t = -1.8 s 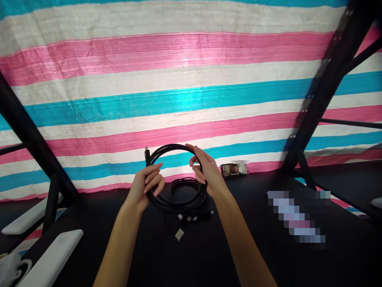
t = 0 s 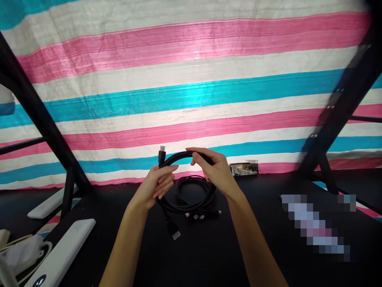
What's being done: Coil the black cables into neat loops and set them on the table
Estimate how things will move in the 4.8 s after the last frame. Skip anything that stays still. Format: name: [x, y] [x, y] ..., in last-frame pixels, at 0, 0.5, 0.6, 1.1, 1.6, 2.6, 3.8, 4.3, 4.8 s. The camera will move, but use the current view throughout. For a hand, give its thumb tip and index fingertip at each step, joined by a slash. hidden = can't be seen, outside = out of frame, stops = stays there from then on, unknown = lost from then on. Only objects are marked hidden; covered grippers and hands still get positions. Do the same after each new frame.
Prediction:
black HDMI cable: [185, 181] [188, 181] [190, 182] [173, 163] [182, 168] [198, 182] [197, 189] stops
left hand: [178, 165]/[157, 181] [177, 155]/[164, 180] [178, 154]/[166, 179] [156, 155]/[148, 175] [169, 167]/[169, 180] [206, 196]/[208, 195] unknown
right hand: [194, 153]/[186, 150] [196, 152]/[190, 151] [196, 152]/[191, 151] [194, 168]/[193, 172] [203, 166]/[196, 178] [205, 190]/[210, 188] unknown

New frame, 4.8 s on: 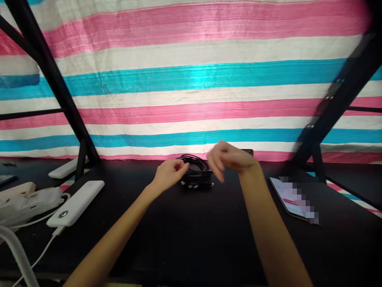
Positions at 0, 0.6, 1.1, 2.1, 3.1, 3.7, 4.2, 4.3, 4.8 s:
left hand: [184, 166]/[181, 175] [164, 182]/[160, 192] [166, 176]/[165, 179] [179, 165]/[175, 161] [177, 169]/[181, 169] [166, 164]/[171, 164] [162, 168]/[163, 171] [160, 167]/[162, 172] [162, 166]/[157, 179]
right hand: [205, 153]/[208, 163] [218, 170]/[218, 173] [217, 168]/[215, 171] [210, 166]/[206, 165] [211, 167]/[206, 164] [217, 177]/[217, 176] stops

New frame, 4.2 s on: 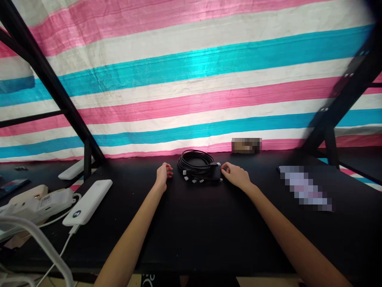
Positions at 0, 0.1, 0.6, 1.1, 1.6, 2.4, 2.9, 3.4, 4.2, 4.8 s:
black HDMI cable: [198, 161] [198, 161] [198, 161] [198, 161] [198, 161] [198, 162] [195, 161] [187, 162] [164, 168] [134, 171]
stack of coiled black cables: [198, 171] [198, 171] [198, 171] [198, 171] [198, 171] [199, 172] [198, 171] [190, 170] [169, 172] [138, 175]
left hand: [168, 163]/[169, 167] [165, 163]/[168, 168] [168, 161]/[164, 175] [169, 162]/[164, 175] [169, 161]/[165, 175] [195, 174]/[194, 165] [196, 181]/[198, 168] [188, 177]/[182, 171] [178, 176]/[171, 177] [147, 176]/[146, 171]

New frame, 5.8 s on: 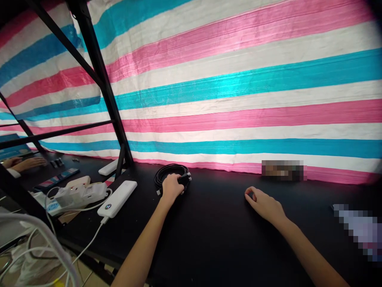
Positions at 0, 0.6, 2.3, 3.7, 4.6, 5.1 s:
black HDMI cable: [172, 177] [172, 175] [174, 174] [220, 187] [222, 190] [226, 196]
left hand: [179, 186]/[182, 178] [166, 173]/[162, 165] [163, 161]/[162, 171] [182, 177]/[177, 175] [198, 172]/[206, 179] [213, 185]/[208, 180]
right hand: [247, 195]/[248, 197] [247, 195]/[248, 197] [246, 195]/[245, 196] [242, 181]/[237, 182] [244, 181]/[236, 183] [245, 180]/[236, 185]

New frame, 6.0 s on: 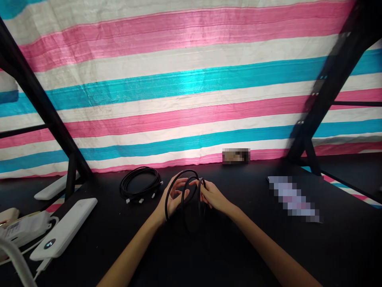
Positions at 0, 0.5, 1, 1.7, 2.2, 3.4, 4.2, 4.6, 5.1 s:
black HDMI cable: [187, 199] [185, 200] [185, 200] [195, 205] [203, 195] [192, 188] [184, 192] [179, 187] [180, 168]
left hand: [187, 190]/[184, 174] [186, 189]/[183, 172] [183, 188]/[184, 172] [164, 177]/[166, 183] [165, 175]/[160, 188] [134, 166]/[140, 183] [127, 167]/[132, 180] [128, 168]/[131, 179] [107, 171]/[114, 178]
right hand: [196, 181]/[193, 190] [192, 186]/[190, 194] [190, 189]/[189, 197] [200, 176]/[195, 183] [203, 173]/[203, 176] [214, 168]/[206, 170] [204, 177]/[201, 178] [213, 167]/[197, 184] [243, 157]/[239, 151]

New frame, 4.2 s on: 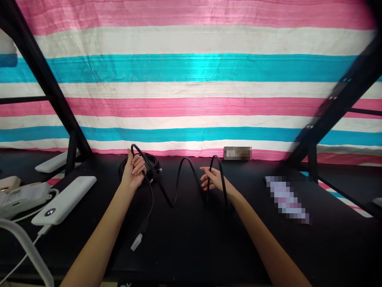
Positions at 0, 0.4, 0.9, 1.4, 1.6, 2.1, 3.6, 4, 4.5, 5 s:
black HDMI cable: [182, 180] [178, 175] [182, 157] [188, 161] [189, 162] [195, 168] [204, 179] [191, 193] [189, 189] [188, 191]
left hand: [128, 150]/[132, 163] [129, 151]/[131, 162] [108, 151]/[115, 158] [103, 148]/[111, 151] [103, 149]/[112, 153] [119, 149]/[127, 152] [176, 169]/[170, 168] [174, 168]/[175, 176] [172, 165]/[182, 175] [179, 171]/[178, 175]
right hand: [203, 169]/[200, 170] [214, 160]/[196, 174] [247, 153]/[244, 146] [279, 154]/[279, 139] [294, 158]/[288, 142] [284, 156]/[282, 147] [214, 165]/[207, 161] [203, 225]/[180, 192] [181, 210]/[178, 204] [195, 177]/[191, 168]

